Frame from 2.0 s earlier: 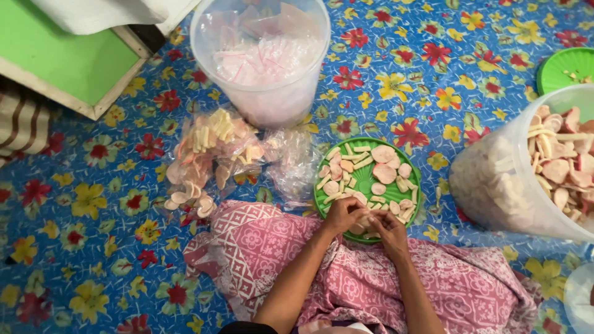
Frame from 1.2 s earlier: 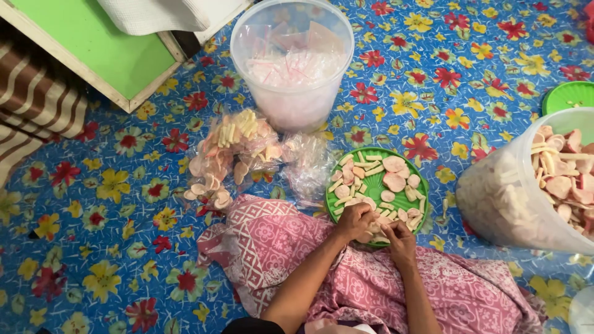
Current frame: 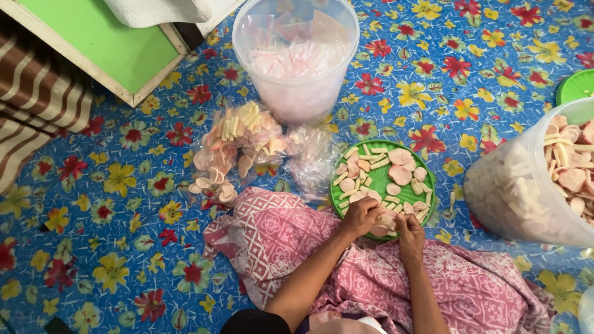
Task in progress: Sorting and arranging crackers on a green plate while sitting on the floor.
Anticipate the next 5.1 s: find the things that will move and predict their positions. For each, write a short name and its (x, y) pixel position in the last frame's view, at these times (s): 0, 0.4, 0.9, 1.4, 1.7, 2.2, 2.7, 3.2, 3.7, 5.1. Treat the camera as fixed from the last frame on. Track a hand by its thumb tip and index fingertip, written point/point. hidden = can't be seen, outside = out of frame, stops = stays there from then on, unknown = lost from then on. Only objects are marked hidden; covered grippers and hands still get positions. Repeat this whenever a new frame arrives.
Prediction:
small clear bag of mixed crackers: (385, 222) (343, 176) (256, 130) stops
small clear bag of stick crackers: hidden hidden hidden (309, 167) (369, 195) (375, 215) (347, 180) (389, 220) (379, 210) (383, 219)
left hand: (384, 209)/(380, 212) (327, 169)/(327, 171) (302, 162)/(286, 155) (313, 166)/(311, 164) (365, 193)/(365, 191) (383, 226)/(383, 208) (342, 186)/(340, 187) (399, 250)/(396, 197) (365, 193)/(365, 190) (380, 212)/(378, 211)
right hand: (401, 213)/(397, 219) (404, 213)/(400, 213) (396, 211)/(396, 210) (395, 213)/(394, 210) (397, 213)/(385, 208) (391, 218)/(384, 206) (407, 219)/(402, 205) (403, 217)/(394, 202) (396, 213)/(395, 207) (386, 217)/(389, 217)

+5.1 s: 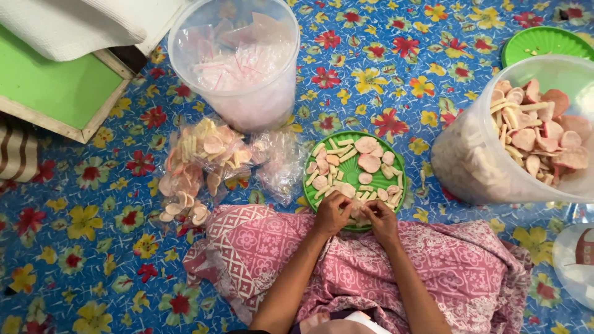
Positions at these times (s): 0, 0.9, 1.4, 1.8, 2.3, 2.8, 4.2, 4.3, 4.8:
left hand: (353, 204)/(351, 203) (346, 196)/(344, 187) (343, 191)/(343, 185) (356, 205)/(354, 191) (360, 208)/(357, 190) (352, 206)/(351, 201) (345, 201)/(346, 195) (349, 204)/(350, 194) (351, 205)/(348, 189)

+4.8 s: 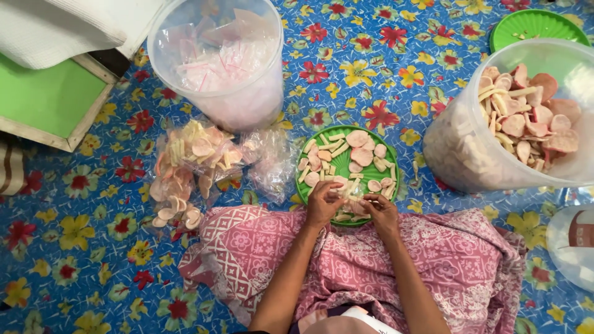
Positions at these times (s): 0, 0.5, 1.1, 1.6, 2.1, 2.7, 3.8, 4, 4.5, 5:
small clear bag of stick crackers: (351, 195) (351, 197) (350, 192) (349, 193) (352, 195) (345, 196) (325, 174) (324, 176) (336, 184) (351, 198)
left hand: (345, 199)/(341, 183) (346, 198)/(345, 183) (346, 195)/(339, 177) (347, 194)/(346, 193) (337, 189)/(338, 188) (330, 183)/(334, 183) (328, 179)/(311, 169) (321, 178)/(306, 169) (335, 186)/(322, 171) (348, 198)/(338, 182)
right hand: (359, 201)/(363, 194) (361, 198)/(363, 195) (355, 199)/(364, 189) (350, 205)/(360, 190) (365, 196)/(366, 191) (356, 201)/(358, 197) (337, 203)/(337, 199) (348, 205)/(349, 194) (363, 200)/(367, 193) (360, 202)/(365, 195)

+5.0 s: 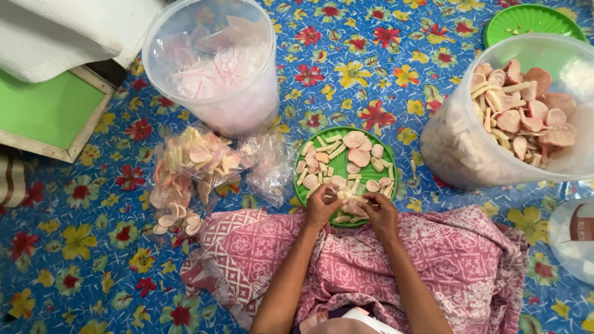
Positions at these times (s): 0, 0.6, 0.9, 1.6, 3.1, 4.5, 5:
small clear bag of stick crackers: (349, 199) (354, 199) (354, 197) (351, 200) (319, 177) (346, 196) (350, 195)
left hand: (346, 200)/(336, 184) (348, 199)/(342, 191) (348, 195)/(343, 188) (346, 197)/(342, 192) (316, 179)/(311, 183) (347, 199)/(337, 187) (337, 188)/(336, 188)
right hand: (358, 204)/(363, 196) (364, 195)/(368, 192) (364, 194)/(369, 191) (366, 195)/(367, 195) (338, 159)/(336, 157) (356, 200)/(361, 194) (365, 193)/(366, 192)

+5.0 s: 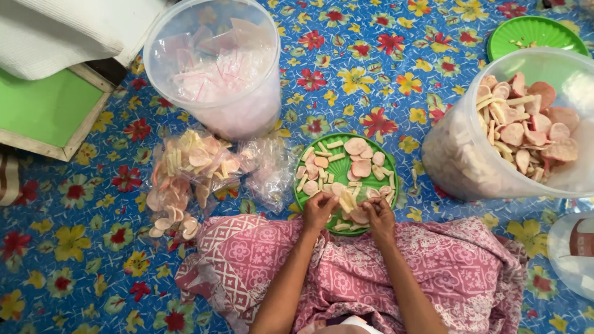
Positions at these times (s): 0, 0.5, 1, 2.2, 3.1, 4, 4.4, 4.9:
small clear bag of stick crackers: (349, 203) (347, 208) (347, 214) (345, 218) (347, 214) (176, 195) stops
small empty clear plastic bag: hidden hidden hidden hidden hidden hidden (257, 178) (340, 208)
left hand: (336, 196)/(335, 195) (341, 198)/(332, 187) (346, 204)/(343, 198) (344, 207)/(342, 205) (339, 197)/(339, 202) (244, 183)/(236, 181) (268, 185)/(246, 173) (333, 203)/(334, 199)
right hand: (364, 202)/(366, 200) (361, 199)/(361, 197) (355, 203)/(356, 200) (347, 212)/(349, 209) (360, 200)/(358, 207) (362, 202)/(361, 200) (360, 202)/(360, 201) (363, 200)/(357, 195)

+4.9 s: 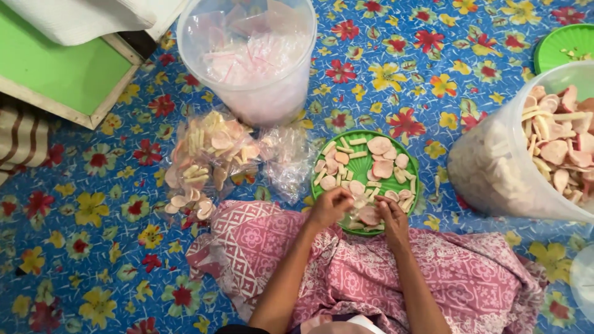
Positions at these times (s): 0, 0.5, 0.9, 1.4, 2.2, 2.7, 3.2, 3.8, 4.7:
small empty clear plastic bag: (359, 208) (356, 210) (330, 183) (366, 219) (361, 209) (363, 205) (363, 213) (342, 190) (296, 176)
left hand: (353, 201)/(354, 198) (350, 204)/(352, 199) (332, 190)/(327, 179) (368, 214)/(363, 208) (363, 212)/(360, 208) (351, 196)/(351, 190) (367, 212)/(365, 198) (343, 190)/(339, 185) (302, 180)/(296, 178)
right hand: (383, 202)/(377, 196) (368, 210)/(365, 203) (380, 205)/(379, 202) (366, 214)/(368, 211) (372, 212)/(366, 210) (371, 208)/(376, 199) (368, 214)/(367, 206) (363, 235)/(386, 207) (334, 206)/(325, 195)

